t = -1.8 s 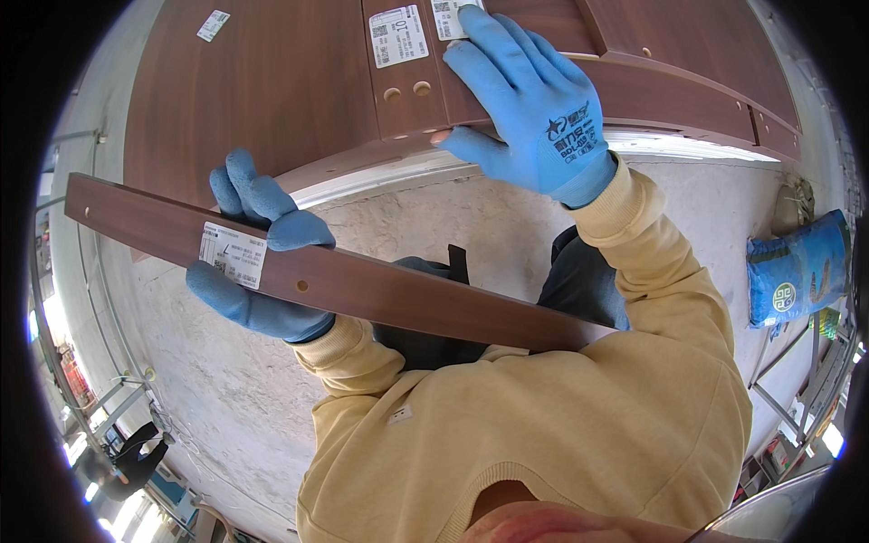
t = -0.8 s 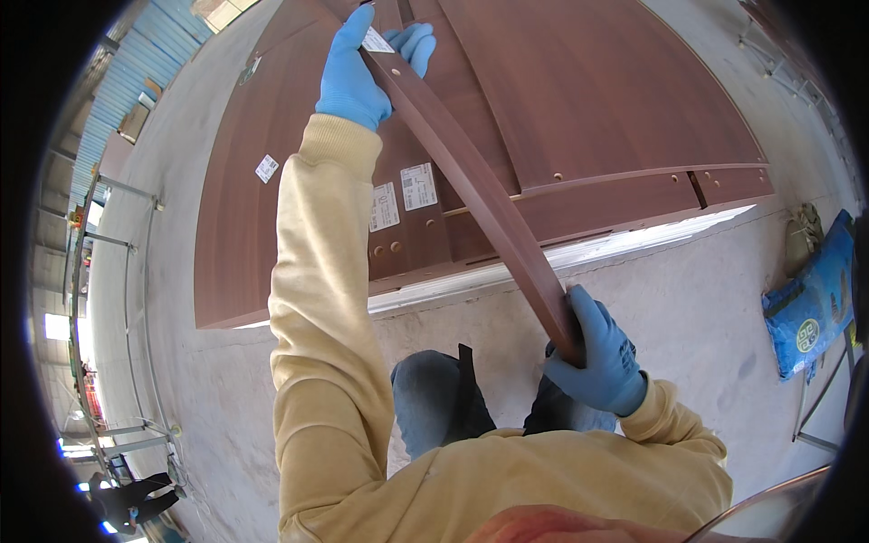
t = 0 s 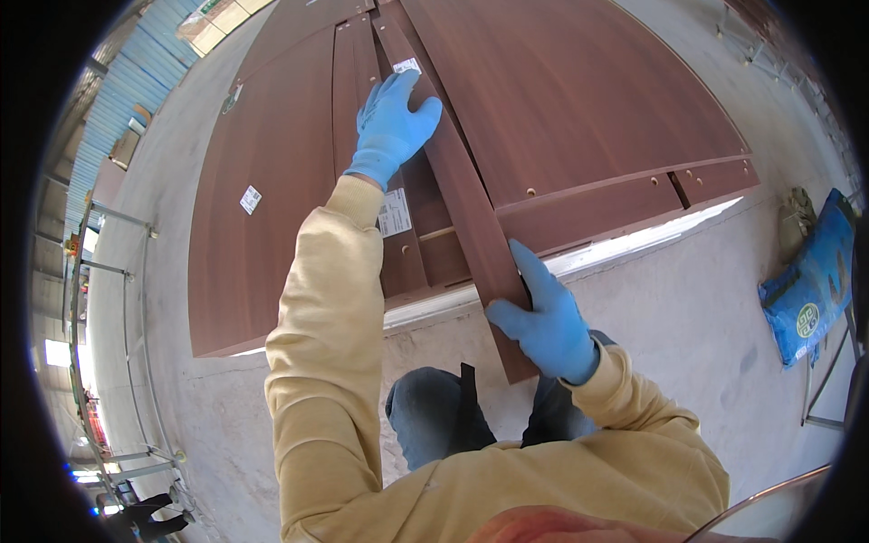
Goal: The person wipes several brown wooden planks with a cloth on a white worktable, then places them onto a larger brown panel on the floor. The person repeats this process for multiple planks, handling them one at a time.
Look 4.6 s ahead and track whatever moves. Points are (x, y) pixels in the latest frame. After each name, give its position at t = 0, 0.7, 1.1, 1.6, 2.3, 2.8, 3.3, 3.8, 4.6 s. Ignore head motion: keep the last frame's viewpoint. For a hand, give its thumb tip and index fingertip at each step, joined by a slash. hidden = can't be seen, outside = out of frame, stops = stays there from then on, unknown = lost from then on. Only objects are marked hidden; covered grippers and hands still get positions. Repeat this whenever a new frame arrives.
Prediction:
long brown wooden plank with label: (448, 156) (450, 194) (423, 176) (419, 177) (418, 180) (413, 144) (409, 137) (410, 146) (421, 171)
left hand: (436, 100)/(417, 75) (447, 119)/(434, 91) (418, 99)/(412, 78) (419, 97)/(412, 76) (415, 95)/(407, 73) (416, 98)/(412, 74) (413, 100)/(408, 78) (409, 100)/(405, 80) (407, 100)/(399, 84)
right hand: (496, 303)/(516, 241) (508, 366)/(497, 342) (467, 301)/(469, 258) (455, 277)/(458, 237) (455, 272)/(458, 234) (460, 280)/(460, 236) (462, 280)/(459, 240) (465, 282)/(459, 239) (468, 275)/(463, 237)

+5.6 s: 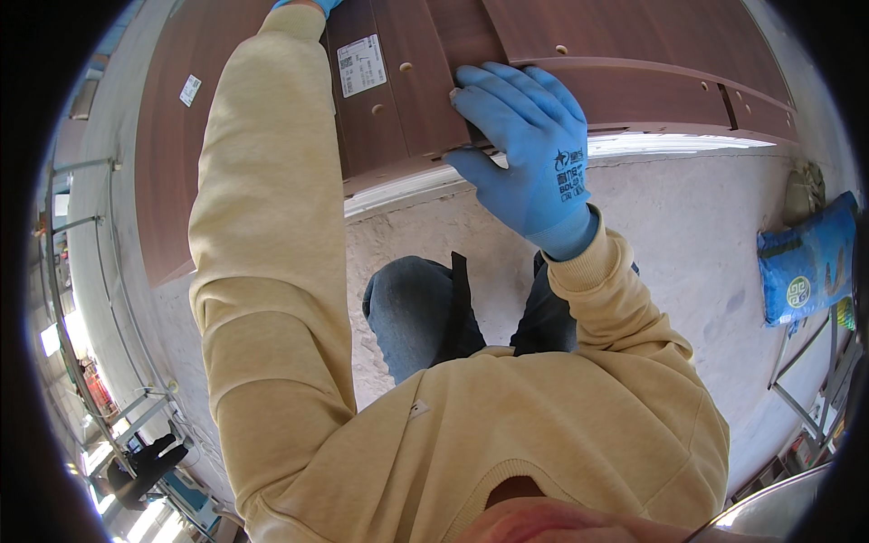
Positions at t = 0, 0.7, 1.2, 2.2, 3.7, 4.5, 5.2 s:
long brown wooden plank with label: (409, 20) (406, 7) outside stops
right hand: (456, 145)/(461, 96) (436, 159)/(457, 79) (539, 321)/(536, 289) (593, 445)/(596, 434) (580, 454)/(580, 446) (573, 457)/(574, 455) (698, 418)/(682, 416)

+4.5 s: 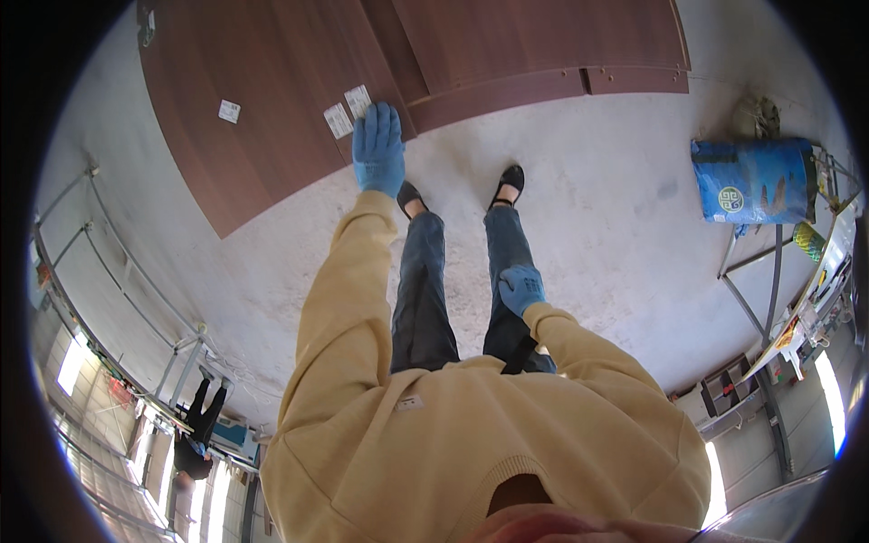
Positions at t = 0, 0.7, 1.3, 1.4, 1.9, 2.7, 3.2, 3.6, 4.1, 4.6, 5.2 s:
left hand: (402, 145)/(395, 111) (487, 177)/(489, 136) (695, 92)/(695, 72) (732, 92)/(731, 75) (771, 70)/(759, 57) unknown
right hand: (501, 282)/(503, 281) (574, 262)/(567, 261) (711, 223)/(699, 217) (720, 221)/(708, 216) (799, 169)/(792, 164) (817, 103)/(813, 102) unknown

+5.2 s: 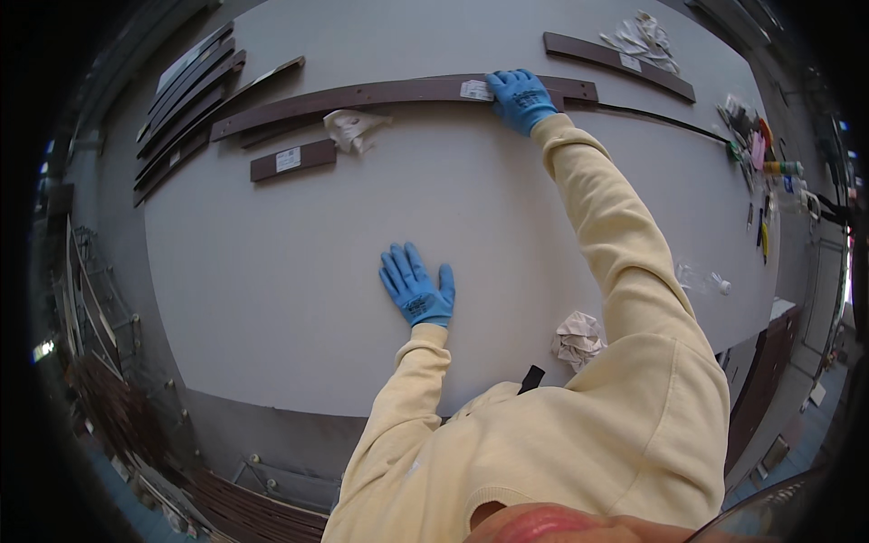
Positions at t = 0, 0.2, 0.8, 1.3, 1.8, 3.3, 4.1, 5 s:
long brown plank with label and drilled holes: (387, 92) (409, 86) (403, 89) (403, 89) (418, 86) (418, 63) (394, 65) (394, 65)
long brown plank with label near its end: (217, 107) (217, 107) (217, 107) (217, 107) (217, 107) (217, 107) (217, 107) (203, 121)
left hand: (444, 267)/(408, 244) (442, 267)/(407, 244) (443, 269)/(407, 245) (443, 268)/(407, 245) (443, 269)/(407, 245) (440, 270)/(407, 248) (446, 270)/(410, 246) (459, 276)/(428, 251)
right hand: (500, 98)/(491, 74) (533, 89)/(521, 74) (558, 84)/(540, 65) (515, 92)/(513, 61) (511, 90)/(512, 68) (481, 70)/(485, 51) (462, 93)/(463, 70) (301, 65)/(300, 63)

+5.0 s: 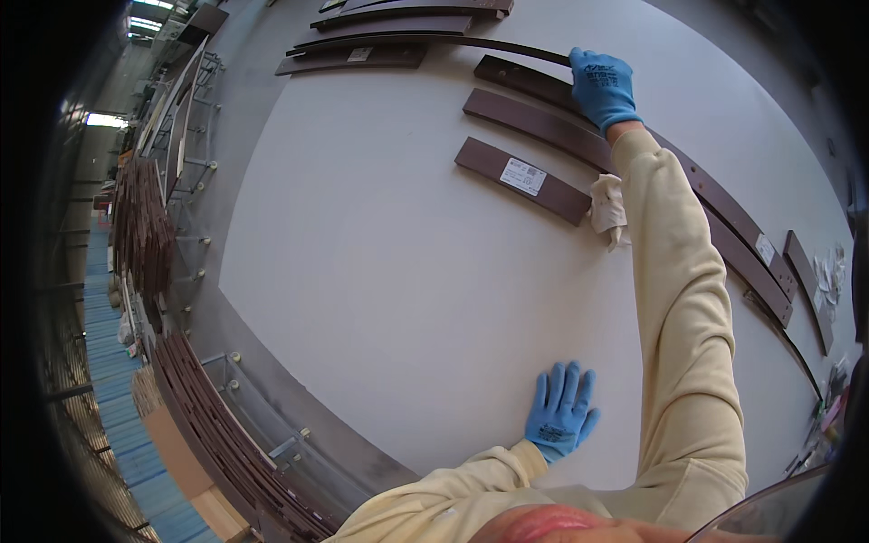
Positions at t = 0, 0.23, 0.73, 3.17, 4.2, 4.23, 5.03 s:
long brown plank with label near its end: (421, 38) (426, 41) (513, 68) (681, 189) (660, 178) (660, 178) (681, 140)
long plain brown plank with end holes: (597, 152) (597, 152) (597, 152) hidden hidden hidden (668, 191)
left hand: (595, 409)/(590, 372) (595, 403)/(589, 365) (592, 400)/(590, 365) (581, 393)/(581, 359) stops
right hand: (582, 68)/(581, 64) (579, 71)/(581, 62) (669, 156)/(671, 140) (720, 243)/(730, 219) (727, 247)/(738, 219) (728, 247)/(738, 219) (704, 234)/(710, 201)

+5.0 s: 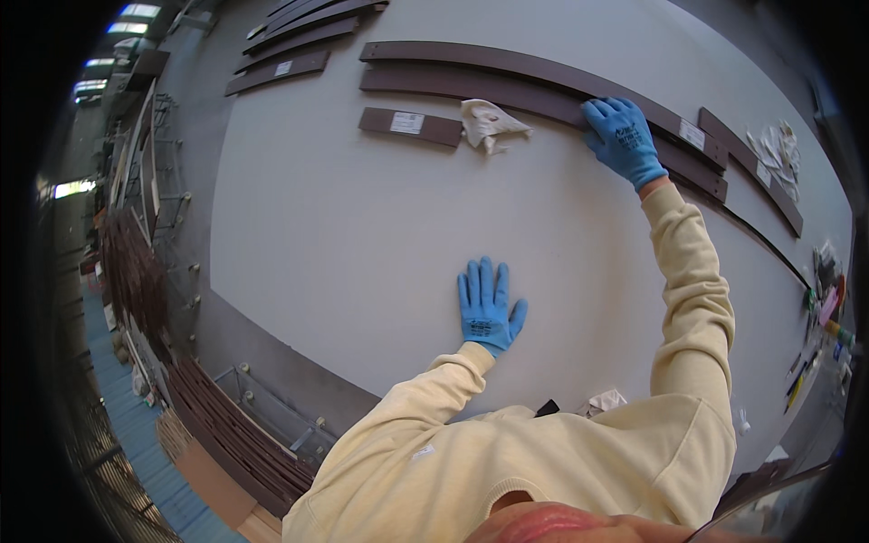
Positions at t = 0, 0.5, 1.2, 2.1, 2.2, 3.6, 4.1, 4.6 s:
long plain brown plank with end holes: (543, 102) (544, 95) (581, 396) (632, 436) (631, 436) (647, 415) (651, 421) (655, 430)
crumpled white wiping cloth: (606, 402) (606, 402) (606, 402) (614, 384) (629, 391) (703, 434) (661, 441) (723, 461)
left hand: (519, 302)/(502, 265) (524, 298)/(506, 262) (505, 379)/(494, 388) (570, 443)/(598, 432) (579, 441)/(605, 427) (601, 433)/(619, 413) (608, 431)/(627, 413) (617, 443)/(633, 420)
right hand: (593, 130)/(588, 99) (586, 118)/(587, 93) (571, 409)/(589, 402) (590, 388)/(603, 380) (609, 395)/(618, 390) (697, 441)/(705, 436) (644, 448)/(650, 442) (740, 464)/(745, 458)

